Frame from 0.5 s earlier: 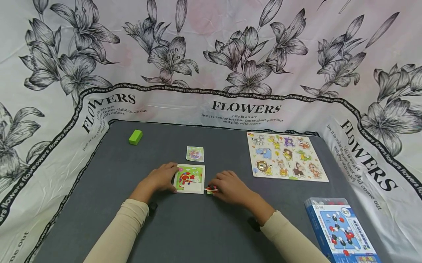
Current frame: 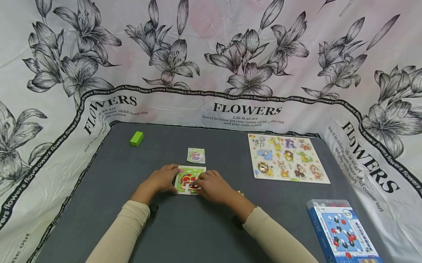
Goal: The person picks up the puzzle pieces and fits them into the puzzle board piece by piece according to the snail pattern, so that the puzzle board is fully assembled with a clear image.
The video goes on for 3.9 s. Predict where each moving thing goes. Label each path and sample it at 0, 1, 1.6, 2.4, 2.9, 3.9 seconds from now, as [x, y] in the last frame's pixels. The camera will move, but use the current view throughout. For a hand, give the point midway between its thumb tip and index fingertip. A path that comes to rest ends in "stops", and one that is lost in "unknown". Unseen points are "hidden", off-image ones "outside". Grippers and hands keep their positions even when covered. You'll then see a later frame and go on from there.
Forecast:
right hand: [199, 188] [192, 186] [192, 186] [217, 186] [231, 190] [238, 193]

